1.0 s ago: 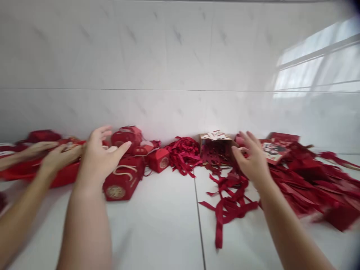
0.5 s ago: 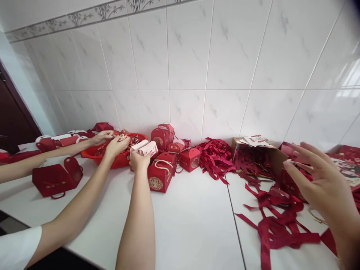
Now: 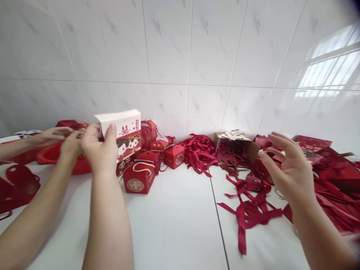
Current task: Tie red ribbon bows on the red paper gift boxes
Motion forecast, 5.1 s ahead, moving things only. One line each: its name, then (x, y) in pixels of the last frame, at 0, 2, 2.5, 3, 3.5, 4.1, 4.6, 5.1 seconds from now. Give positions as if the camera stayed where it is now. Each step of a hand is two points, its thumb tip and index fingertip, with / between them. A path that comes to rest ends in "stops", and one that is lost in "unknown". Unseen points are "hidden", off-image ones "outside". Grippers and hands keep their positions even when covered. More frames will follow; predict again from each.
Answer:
cartoon couple gift box with white flap: (123, 137) hidden hidden hidden (239, 210) (249, 223) (250, 215) (219, 184)
short dark red ribbon strap: hidden hidden (248, 153) (242, 151) (259, 178) (250, 186) (248, 178) (276, 147)
right hand: (261, 154)/(270, 135) (238, 160)/(239, 159) (252, 150)/(251, 147) (252, 145)/(252, 139) (260, 183)/(264, 190) (255, 189)/(259, 200) (258, 176)/(256, 183) (294, 152)/(308, 150)

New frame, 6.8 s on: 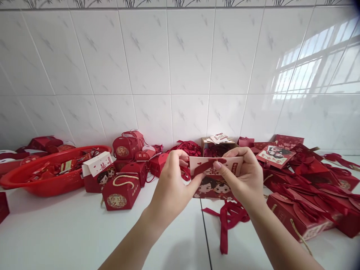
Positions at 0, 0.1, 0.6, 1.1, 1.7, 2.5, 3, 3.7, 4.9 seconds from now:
cartoon couple gift box with white flap: (214, 178) (212, 178) (216, 181) (216, 185) (200, 203) (218, 186) (221, 176) (224, 184) (213, 195)
short dark red ribbon strap: (204, 167) (200, 168) (196, 187) (198, 173) (183, 207) (191, 188) (199, 206) (199, 207) (185, 167)
left hand: (202, 173)/(193, 161) (196, 175)/(194, 168) (183, 167)/(177, 178) (192, 183)/(189, 181) (189, 183)/(192, 173) (204, 185)/(207, 185) (208, 197)/(217, 200) (207, 193)/(218, 201) (191, 173)/(186, 156)
right hand: (217, 164)/(230, 160) (216, 164)/(228, 160) (216, 165)/(227, 160) (218, 169)/(230, 161) (206, 216)/(217, 212) (216, 197)/(227, 195) (224, 188)/(237, 199) (220, 194)/(215, 193) (208, 186)/(205, 182)

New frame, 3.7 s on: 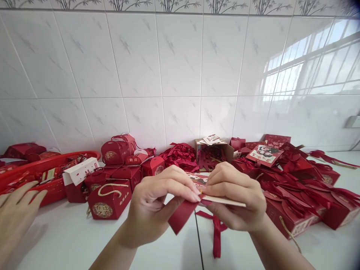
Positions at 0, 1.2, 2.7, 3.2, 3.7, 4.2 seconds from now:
cartoon couple gift box with white flap: (204, 187) (180, 200) hidden hidden hidden outside
cartoon couple gift box with white flap: (82, 178) (82, 178) (79, 174) (75, 167) (71, 160) (180, 188)
short dark red ribbon strap: (182, 214) (172, 171) hidden hidden hidden hidden
left hand: (192, 197)/(201, 206) (178, 177)/(173, 159) (103, 168)/(93, 166) unknown
right hand: (204, 198)/(199, 197) (194, 190)/(192, 186) (240, 146)/(239, 139) (236, 149)/(232, 144) (239, 148)/(237, 144) (198, 174)/(202, 154)

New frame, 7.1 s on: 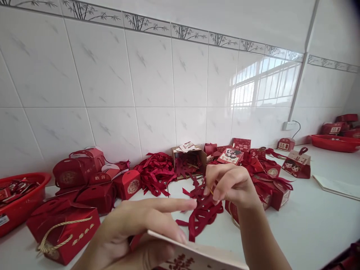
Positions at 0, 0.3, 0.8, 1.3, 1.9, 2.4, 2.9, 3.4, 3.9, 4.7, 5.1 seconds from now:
cartoon couple gift box with white flap: (194, 259) (191, 256) (205, 253) (186, 236) (170, 191) (182, 189) (188, 199) (187, 185) (182, 193) (189, 205) (186, 237)
short dark red ribbon strap: (202, 194) (199, 198) (200, 192) (197, 176) (193, 189) (188, 186) (189, 185) (184, 179) (175, 182) (159, 189) (157, 210)
left hand: (175, 245)/(182, 241) (189, 254)/(206, 254) (194, 242)/(210, 247) (192, 209)/(201, 211) (167, 171)/(167, 166) (178, 183)/(182, 173) (179, 180)/(180, 172) (184, 180)/(179, 177) (175, 185)/(171, 193) (156, 192)/(148, 203) (145, 178)/(136, 171)
right hand: (218, 199)/(219, 207) (213, 212)/(217, 229) (210, 201)/(208, 208) (197, 177)/(193, 179) (192, 187)/(191, 186) (189, 180)/(189, 178) (187, 177)/(193, 165) (190, 165)/(201, 171) (183, 171)/(193, 174) (182, 185)/(194, 182) (184, 222)/(190, 210)

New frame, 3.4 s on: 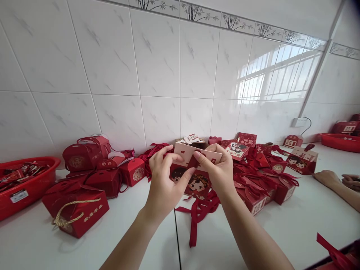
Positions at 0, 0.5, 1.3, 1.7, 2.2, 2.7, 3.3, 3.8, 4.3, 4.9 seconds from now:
cartoon couple gift box with white flap: (192, 173) (188, 180) (195, 192) (193, 220) (190, 210) (186, 210) (191, 198) (190, 186) (189, 186) (177, 188)
short dark red ribbon strap: (190, 167) (180, 169) (165, 175) (164, 193) (173, 202) (171, 198) (177, 200) (180, 182) (178, 170) (168, 167)
left hand: (190, 168)/(185, 165) (181, 172)/(176, 179) (162, 177)/(154, 187) (153, 161)/(144, 155) (172, 195)/(185, 180) (177, 196)/(189, 190) (179, 208)/(191, 190) (179, 180)/(189, 178) (184, 175)/(185, 171) (178, 175)/(181, 167)
right hand: (197, 153)/(207, 160) (189, 158)/(199, 162) (188, 171)/(200, 169) (191, 206)/(197, 196) (196, 205)/(203, 198) (192, 207)/(198, 203) (195, 204)/(203, 202) (188, 184)/(185, 172) (187, 177)/(191, 171) (178, 177)/(186, 176)

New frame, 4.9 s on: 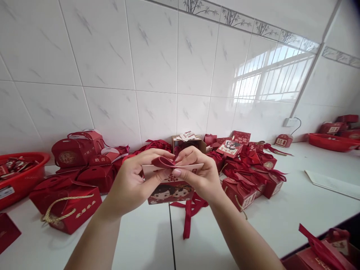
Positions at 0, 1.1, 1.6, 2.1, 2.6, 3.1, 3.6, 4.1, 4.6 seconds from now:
cartoon couple gift box with white flap: (172, 184) (248, 124) (248, 133) (248, 141) hidden hidden hidden hidden hidden
short dark red ribbon strap: (164, 163) (254, 110) hidden hidden hidden hidden hidden hidden hidden
long red satin ribbon: hidden hidden hidden hidden hidden hidden (180, 195) (171, 192) (139, 169)
left hand: (174, 171)/(177, 163) (167, 171)/(163, 154) unknown
right hand: (173, 172)/(181, 171) (254, 123)/(253, 126) unknown

